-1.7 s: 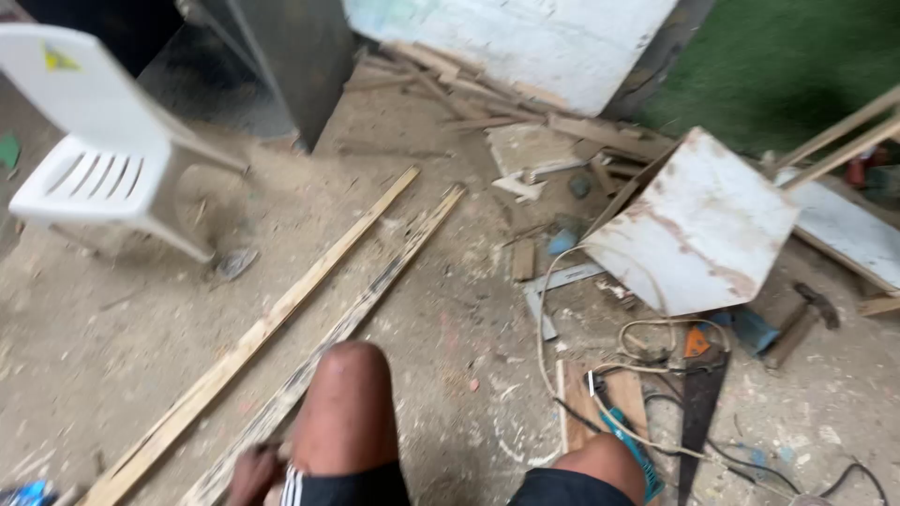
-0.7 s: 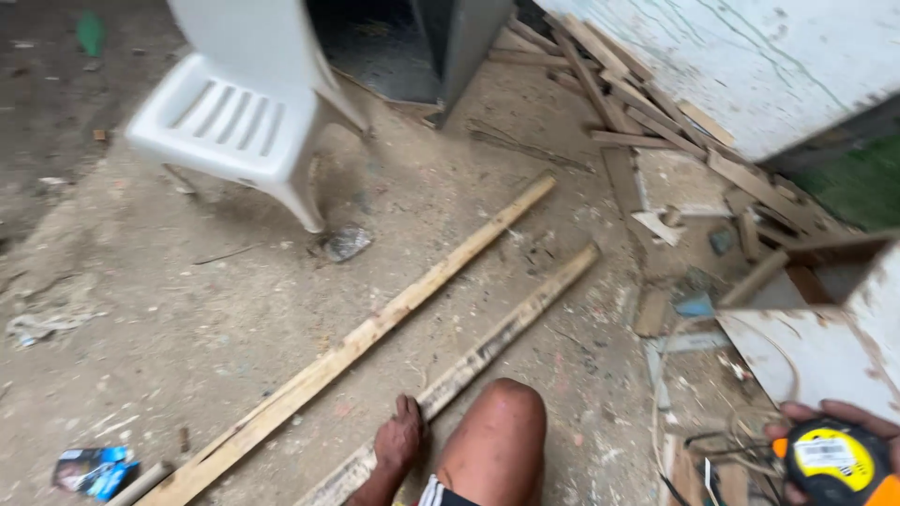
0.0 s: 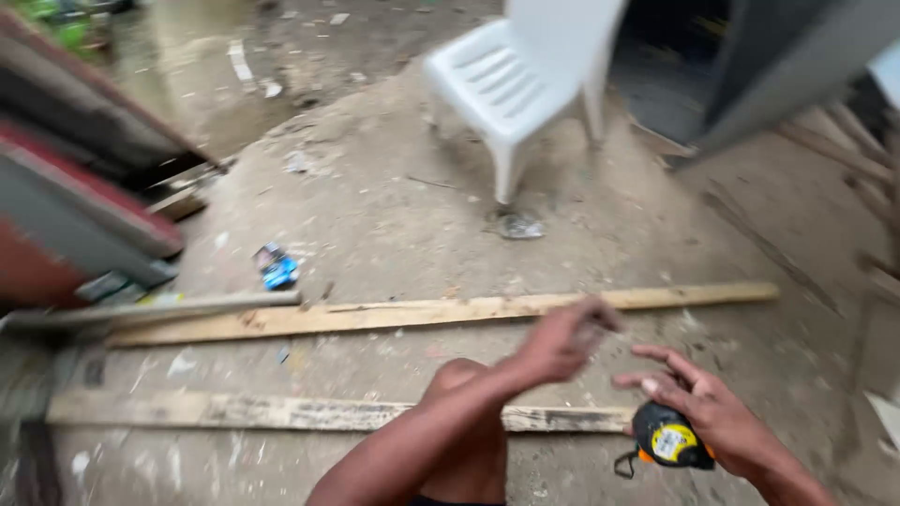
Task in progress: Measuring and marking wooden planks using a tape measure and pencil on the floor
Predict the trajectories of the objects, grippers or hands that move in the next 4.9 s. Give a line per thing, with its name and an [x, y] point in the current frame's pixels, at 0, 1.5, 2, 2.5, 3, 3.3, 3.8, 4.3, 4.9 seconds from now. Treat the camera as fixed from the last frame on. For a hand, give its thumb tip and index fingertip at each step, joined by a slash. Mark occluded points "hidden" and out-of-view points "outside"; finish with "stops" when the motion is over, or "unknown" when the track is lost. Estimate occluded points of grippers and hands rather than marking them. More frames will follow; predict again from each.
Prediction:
yellow and black tape measure: [671, 437] [673, 350] [696, 379] [692, 404] [704, 404] [701, 406] [695, 405] [620, 389] [509, 393]
left hand: [597, 334]/[602, 320] [663, 326]/[633, 330] [730, 414]/[697, 307] [722, 435]/[691, 315] [732, 430]/[702, 310] [746, 437]/[700, 311] [734, 425]/[696, 326] [621, 390]/[606, 394] [483, 407]/[476, 402]
right hand: [651, 385]/[634, 353] [685, 348]/[685, 335] [686, 380]/[690, 369] [697, 394]/[695, 389] [712, 402]/[713, 394] [701, 397]/[715, 385] [707, 386]/[706, 390] [899, 361]/[885, 369] [752, 456]/[769, 422]

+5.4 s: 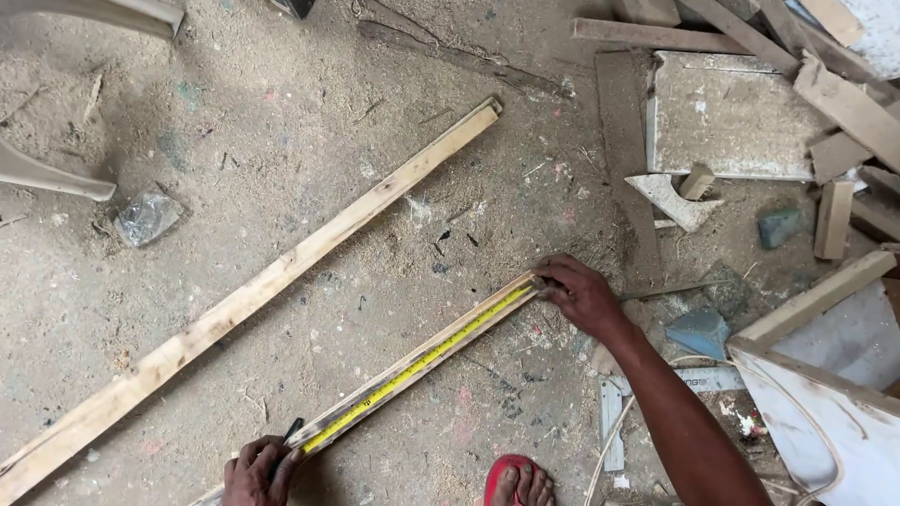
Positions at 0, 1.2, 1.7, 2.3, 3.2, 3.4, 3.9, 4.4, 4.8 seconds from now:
yellow and black tape measure: [283, 455] [274, 458] [284, 462] [298, 466] [301, 462] [303, 466] [304, 469] stops
small thin pencil: hidden [546, 288] [559, 291] [552, 292] hidden hidden hidden [505, 328] [497, 330]
right hand: [540, 294]/[533, 273] [542, 305]/[543, 284] [567, 296]/[555, 276] [550, 299]/[546, 287] [530, 307]/[529, 266] [506, 323]/[501, 316] [505, 325]/[503, 322] [503, 337]/[498, 330] [506, 341]/[500, 333]

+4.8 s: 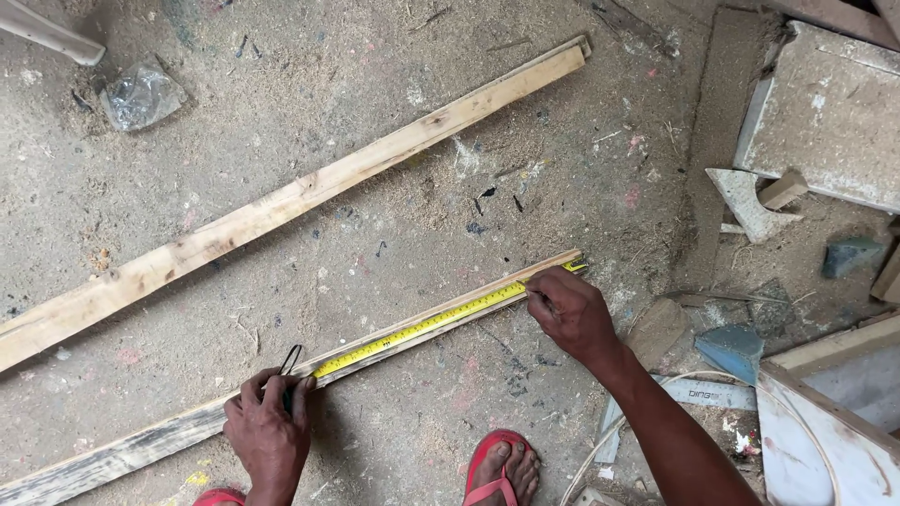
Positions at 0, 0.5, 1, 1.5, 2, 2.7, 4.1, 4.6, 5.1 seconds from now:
yellow and black tape measure: [291, 394] [290, 402] [426, 353] [429, 355] [432, 353] [433, 336] hidden hidden [152, 471]
left hand: [310, 384]/[295, 387] [324, 407]/[319, 396] [463, 361]/[459, 347] [464, 358]/[457, 352] [464, 360]/[462, 351] [464, 338]/[466, 334] unknown
right hand: [535, 300]/[531, 290] [533, 294]/[535, 293] [533, 297]/[534, 295] [550, 310]/[562, 319] [546, 297]/[540, 289] [576, 305]/[577, 299] [414, 314]/[413, 307] stops

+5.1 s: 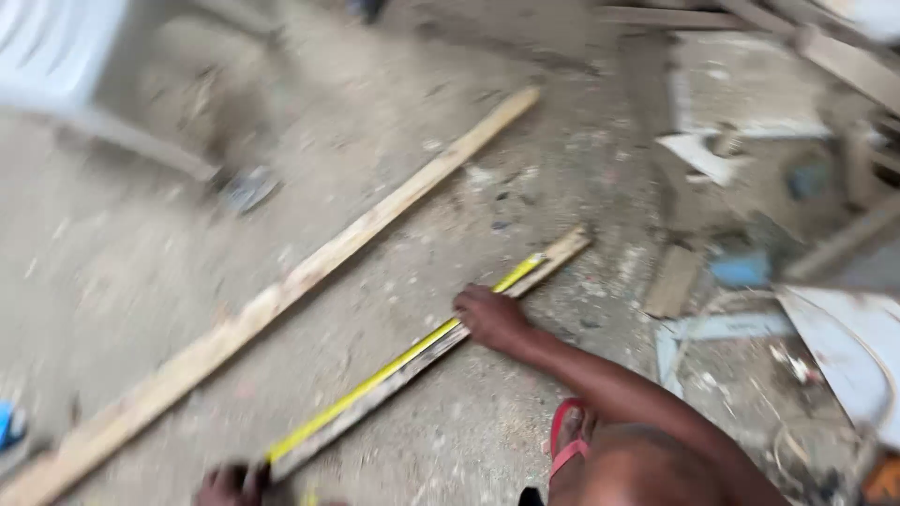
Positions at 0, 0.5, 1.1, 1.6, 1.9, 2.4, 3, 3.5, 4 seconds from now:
yellow and black tape measure: [250, 481] [226, 472] [242, 464] [243, 459] [244, 459] [245, 460] [250, 457] [257, 425] [341, 377]
weathered plank with dark stains: [368, 401] [368, 401] [368, 401] [368, 401] [368, 401] [368, 401] [368, 401] [331, 392] [389, 359]
left hand: [264, 461]/[247, 468] [257, 454]/[249, 458] [255, 450]/[248, 457] [257, 449]/[248, 457] [258, 446]/[247, 455] [258, 449]/[248, 455] [262, 446]/[253, 452] [275, 410]/[261, 417] [351, 367]/[344, 373]
right hand: [461, 314]/[461, 310] [440, 322]/[432, 317] [414, 363]/[419, 361] [413, 359]/[417, 358] [421, 372]/[429, 367] [413, 357]/[418, 354] [363, 341]/[373, 368] [382, 346]/[389, 344] [537, 254]/[515, 235]

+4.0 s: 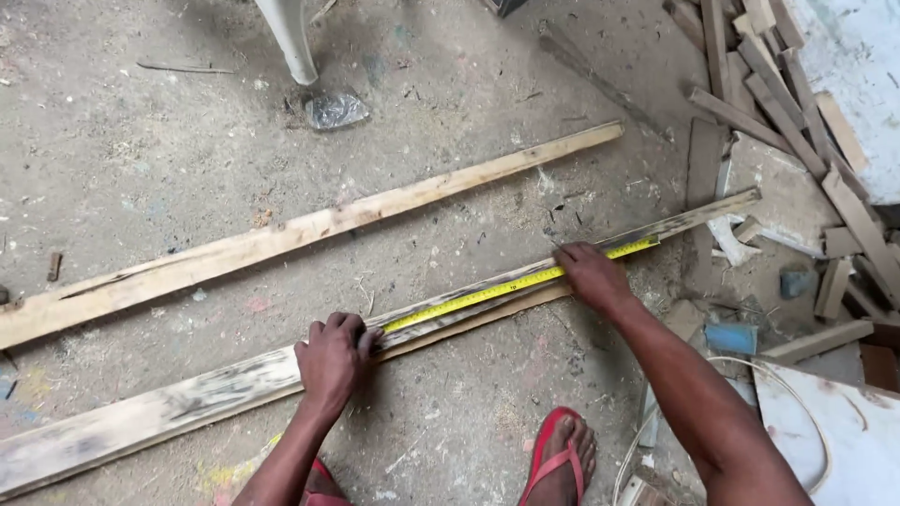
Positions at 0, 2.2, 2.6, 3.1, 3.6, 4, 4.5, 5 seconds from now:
yellow and black tape measure: [357, 339] [277, 374] [238, 377] [245, 377] [246, 375] [246, 379] stops
left hand: [379, 329]/[364, 334] [280, 368]/[266, 371] [260, 369]/[247, 371] [262, 364]/[250, 369] [263, 365]/[250, 371] [259, 367]/[248, 373] stops
right hand: [570, 273]/[554, 251] [540, 266]/[537, 266] [450, 287]/[431, 263] [447, 322]/[451, 318] [467, 301]/[470, 298] stops

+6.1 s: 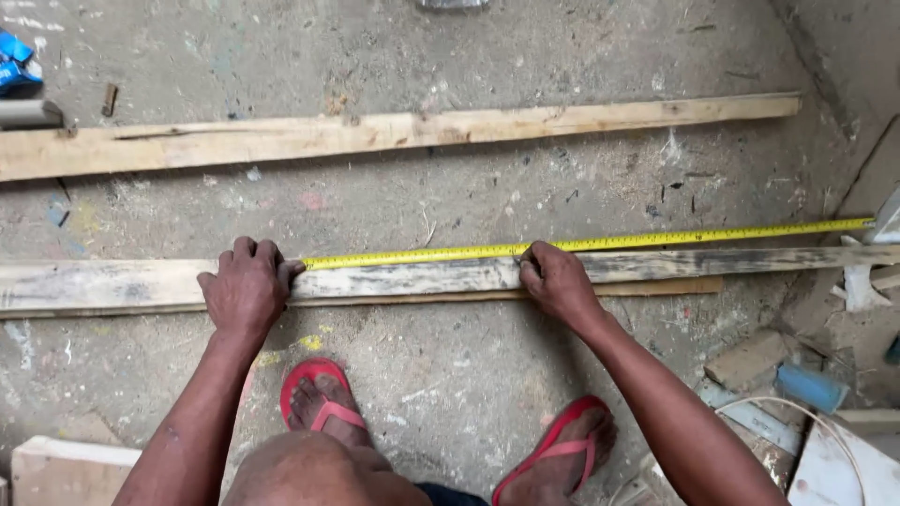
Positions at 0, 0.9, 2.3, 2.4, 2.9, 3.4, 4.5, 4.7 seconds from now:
yellow and black tape measure: [273, 273] [276, 268] [272, 280] [271, 281] [284, 273] [290, 269] [113, 293] [114, 289]
left hand: [289, 267]/[273, 266] [290, 264]/[272, 263] [295, 278]/[277, 276] [294, 279]/[275, 277] [303, 270]/[285, 271] [304, 266]/[287, 268] [142, 288]/[123, 284] [143, 285]/[124, 281]
right hand: [528, 267]/[530, 269] [526, 272]/[533, 270] [458, 272]/[454, 265] [458, 273]/[457, 268] [446, 260]/[446, 259] [446, 258]/[453, 258] [425, 276]/[421, 267] [334, 299]/[326, 273]

